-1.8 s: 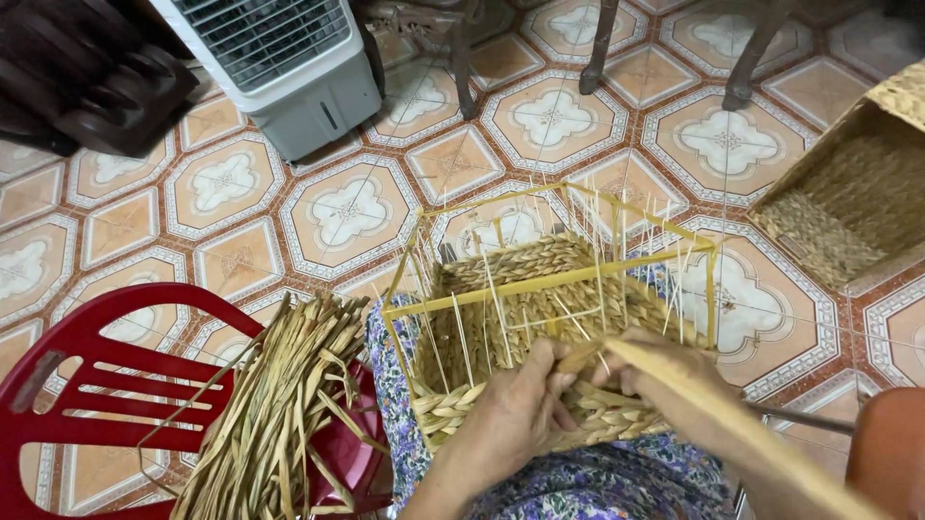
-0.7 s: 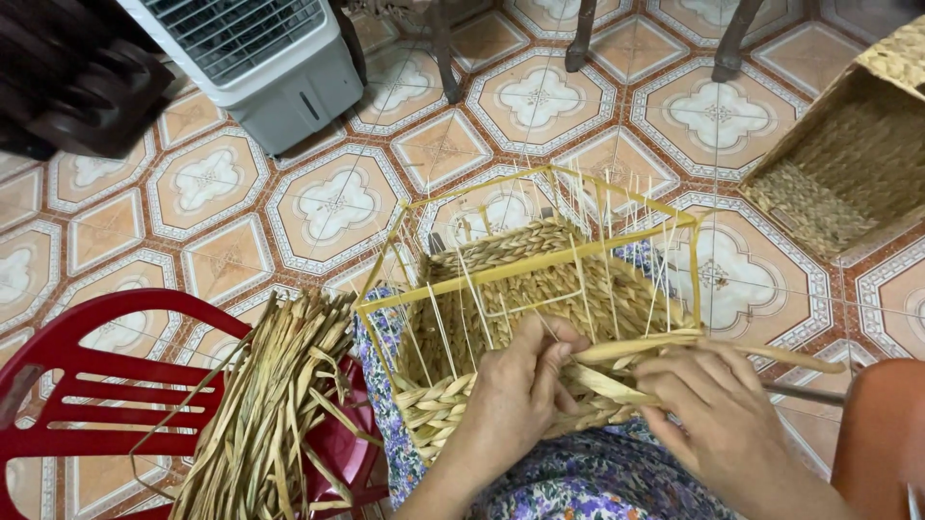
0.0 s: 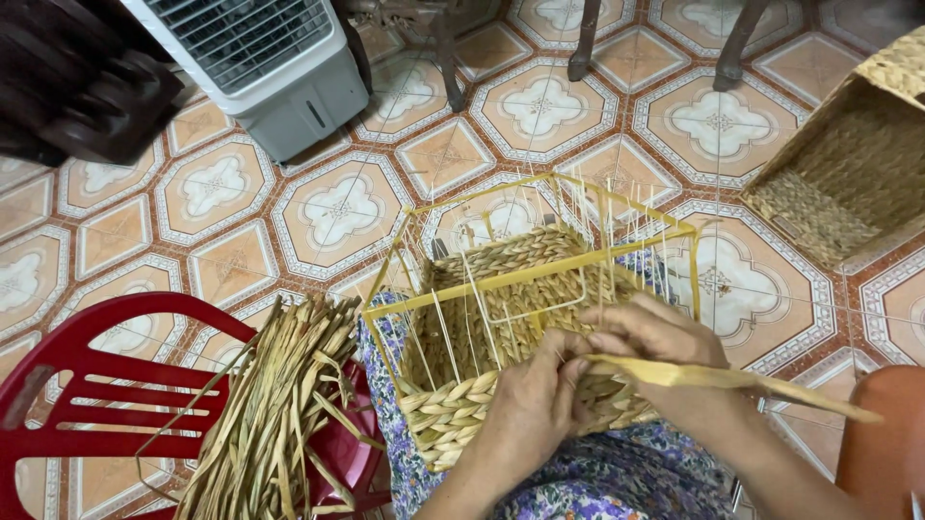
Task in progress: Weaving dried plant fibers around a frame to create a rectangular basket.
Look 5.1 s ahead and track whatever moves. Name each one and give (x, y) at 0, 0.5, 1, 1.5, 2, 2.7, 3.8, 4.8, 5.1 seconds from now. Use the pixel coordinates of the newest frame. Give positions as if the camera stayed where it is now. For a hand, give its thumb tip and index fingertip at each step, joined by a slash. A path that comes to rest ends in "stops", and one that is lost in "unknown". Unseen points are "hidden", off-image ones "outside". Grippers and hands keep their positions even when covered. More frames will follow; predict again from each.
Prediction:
dried fiber strand: (730, 380) (656, 401) (682, 390) (666, 402) (768, 287) (772, 328) (791, 408) (734, 409) (741, 402)
dried fiber strand: (643, 362) (655, 338) (653, 351) (650, 346) (654, 357) (659, 373) (717, 306) (683, 333) (710, 335)
left hand: (582, 357)/(582, 359) (584, 344)/(588, 361) (580, 349)/(597, 340) (560, 374)/(557, 339) (594, 354)/(597, 361) (608, 351)/(624, 348) (620, 351)/(623, 365) (640, 342)/(643, 333) (645, 342)/(655, 336)
right hand: (610, 343)/(592, 311) (690, 394)/(664, 354) (683, 354)/(703, 346) (705, 432)/(682, 392) (658, 366)/(643, 328) (693, 352)/(699, 314) (683, 368)/(668, 331) (706, 357)/(703, 300) (704, 347)/(718, 338)

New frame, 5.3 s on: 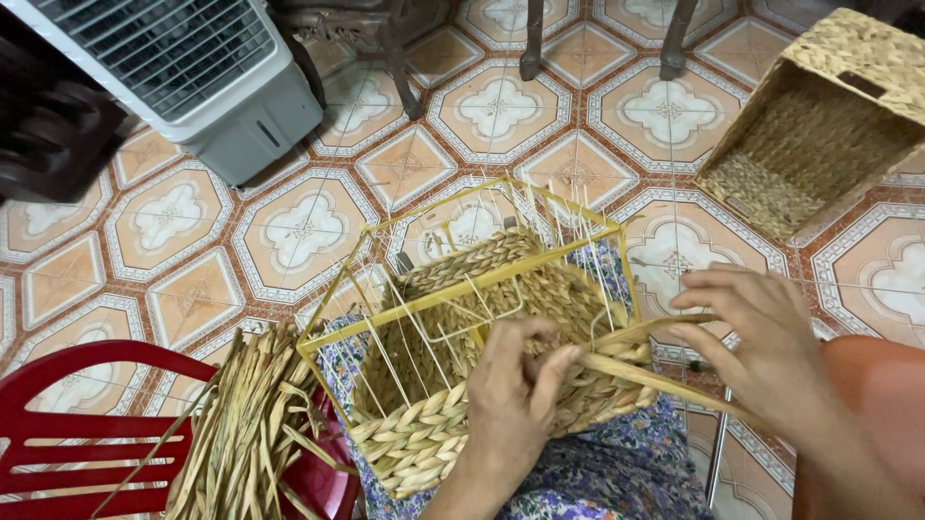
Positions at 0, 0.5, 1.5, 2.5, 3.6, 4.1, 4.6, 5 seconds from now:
dried fiber strand: (679, 390) (749, 313) (637, 356) (705, 372) (685, 372) (676, 369) (676, 369) (685, 359)
dried fiber strand: (665, 324) (667, 322) (673, 320) (691, 300) (629, 303) (694, 295) (692, 307) (721, 287)
left hand: (568, 355)/(571, 344) (605, 344)/(607, 336) (614, 339)/(625, 328) (621, 347)/(615, 347) (551, 372)/(555, 353) (566, 382)/(558, 358) (600, 280)/(629, 218) (610, 330)/(620, 298)
right hand: (676, 339)/(684, 314) (689, 384)/(674, 353) (671, 334)/(680, 321) (709, 340)/(733, 318) (672, 302)/(644, 301) (747, 267)/(732, 254) (730, 285)/(716, 268) (690, 336)/(663, 346)

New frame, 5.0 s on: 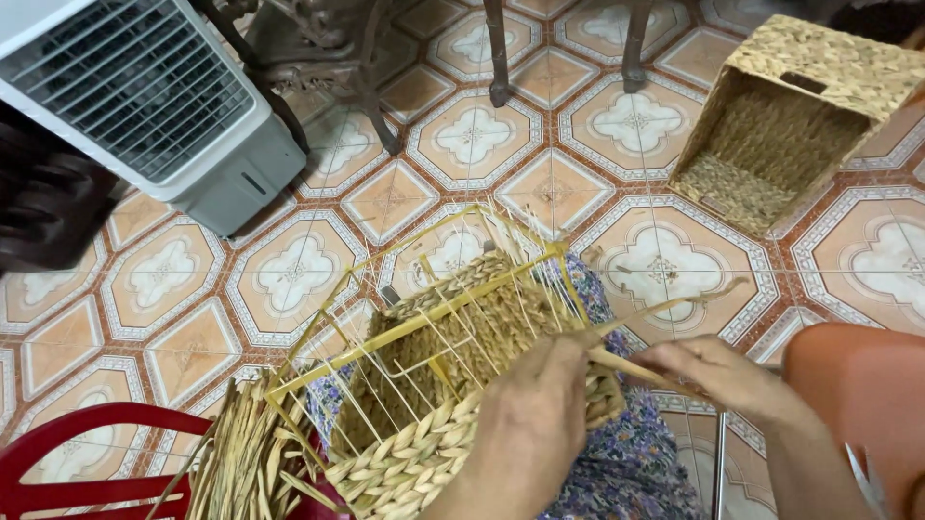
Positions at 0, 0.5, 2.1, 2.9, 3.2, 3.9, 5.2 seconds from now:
partly woven basket with yellow frame: (448, 368) (449, 377) (414, 326) (392, 338) (392, 334) (402, 334) (415, 328)
dried fiber strand: (650, 376) hidden (221, 448) (196, 474) (177, 474) (130, 463) (130, 463)
dried fiber strand: (665, 306) hidden (370, 358) (302, 359) (351, 368) hidden hidden
left hand: (571, 356)/(575, 325) (599, 351)/(594, 341) (327, 389)/(317, 375) (312, 388)/(325, 388) (330, 382)/(342, 376) (224, 467)/(219, 471) (249, 442)/(246, 446)
right hand: (661, 350)/(639, 362) (610, 325)/(600, 316) unknown

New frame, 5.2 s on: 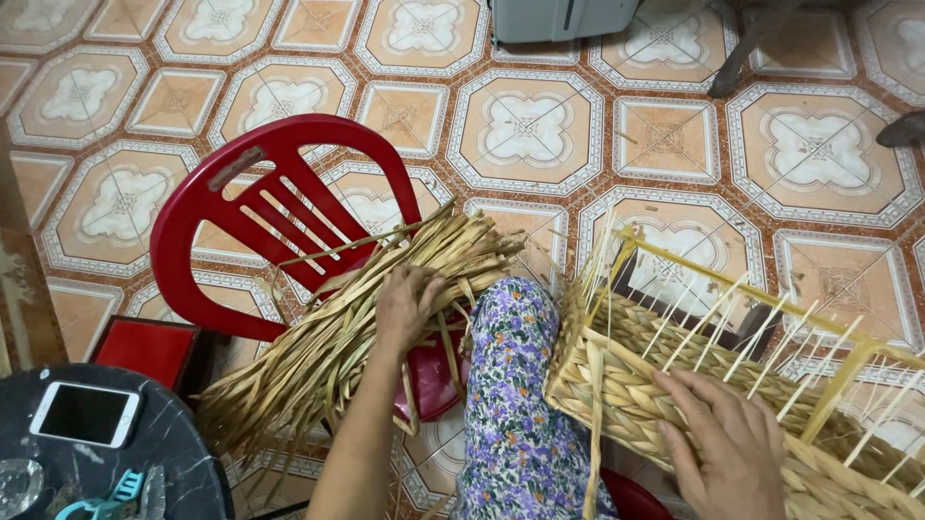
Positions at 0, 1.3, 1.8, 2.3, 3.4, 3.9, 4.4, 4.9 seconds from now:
partly woven basket with yellow frame: (752, 393) (748, 400) (763, 409) (778, 428) (770, 426) stops
dried fiber strand: (596, 426) (596, 426) (596, 426) (574, 452) (557, 451) (732, 442) (603, 428) (695, 390)
long dried fiber strand: hidden (387, 215) (728, 476) (749, 446) (757, 456) (713, 468) (671, 480) (654, 465)
left hand: (434, 281)/(428, 279) (403, 245)/(416, 230) (701, 487)/(714, 466) (576, 345)/(578, 332) (583, 334)/(580, 338) (608, 363)/(614, 359) (595, 331)/(595, 337) (621, 363)/(626, 355)

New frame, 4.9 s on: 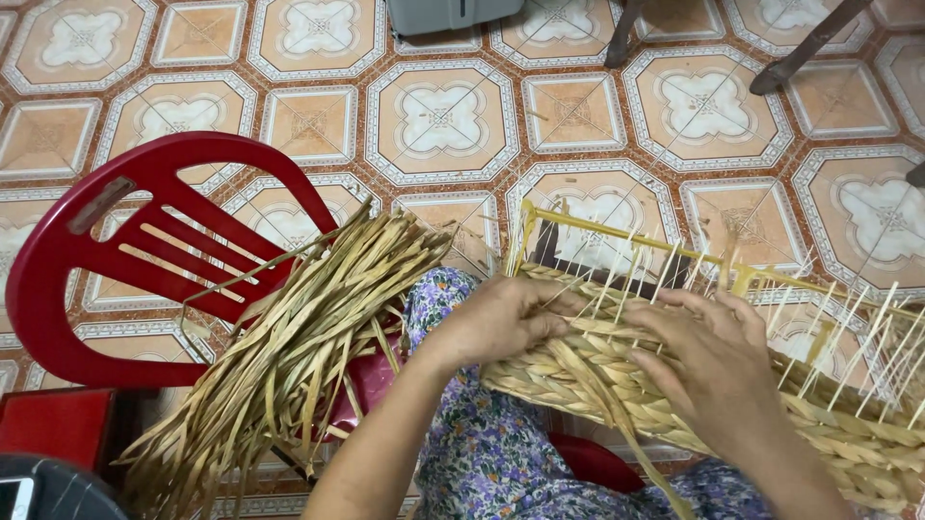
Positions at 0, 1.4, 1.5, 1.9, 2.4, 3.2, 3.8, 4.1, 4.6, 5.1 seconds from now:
partly woven basket with yellow frame: (705, 358) (708, 358) (708, 359) (703, 357) (709, 359) (722, 348) (724, 347) (719, 349) (724, 348) (715, 346)
dried fiber strand: (636, 332) hidden hidden (599, 401) (586, 395) (590, 392) (586, 388) (641, 353) (697, 317) (647, 333)
long dried fiber strand: (614, 412) (758, 345) (745, 278) (734, 274) (713, 349) (693, 388) (719, 384) (704, 387) (678, 392) (652, 397)
left hand: (570, 323)/(574, 315) (585, 336)/(566, 333) (580, 328)/(561, 327) (570, 313)/(565, 317) (585, 319)/(584, 319) (572, 311)/(572, 297) (584, 310)/(581, 308) (590, 324)/(590, 318) (589, 325)/(586, 329) (604, 325)/(606, 332)
right hand: (639, 351)/(638, 306) (621, 385)/(608, 347) (622, 383)/(610, 350) (631, 319)/(617, 319) (727, 400)/(733, 307) (690, 404)/(685, 367) (575, 406)/(602, 374) (658, 372)/(640, 359) (623, 334)/(616, 318) (659, 366)/(661, 324)

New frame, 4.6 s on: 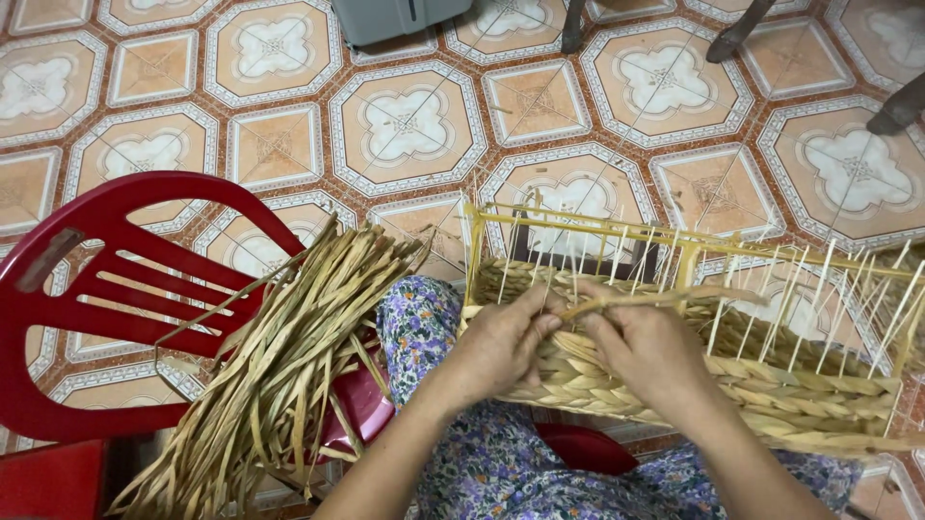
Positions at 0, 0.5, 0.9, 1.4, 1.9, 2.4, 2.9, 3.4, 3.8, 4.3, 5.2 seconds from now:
partly woven basket with yellow frame: (679, 329) (668, 327) (667, 324) (649, 326) (642, 327) (647, 333) (647, 333) (684, 331) stops
dried fiber strand: (658, 299) (612, 320) hidden hidden hidden hidden hidden hidden hidden hidden hidden
long dried fiber strand: (654, 373) (630, 381) (669, 360) (655, 374) (655, 374) hidden hidden hidden hidden hidden hidden
pale dried fiber strand: hidden hidden hidden hidden (316, 319) (386, 315) (691, 402) (726, 420) (741, 401) (758, 410) (759, 416)
left hand: (558, 318)/(556, 322) (574, 316)/(578, 322) (571, 302)/(575, 315) (347, 303)/(349, 295) (329, 323)/(324, 323) (357, 333)/(364, 330) (552, 403)/(555, 379) (570, 330)/(569, 321) (555, 350)/(552, 352) (558, 373)/(549, 370) (554, 321)/(548, 325)
right hand: (595, 322)/(589, 306) (634, 349)/(632, 308) (647, 356)/(674, 361) unknown

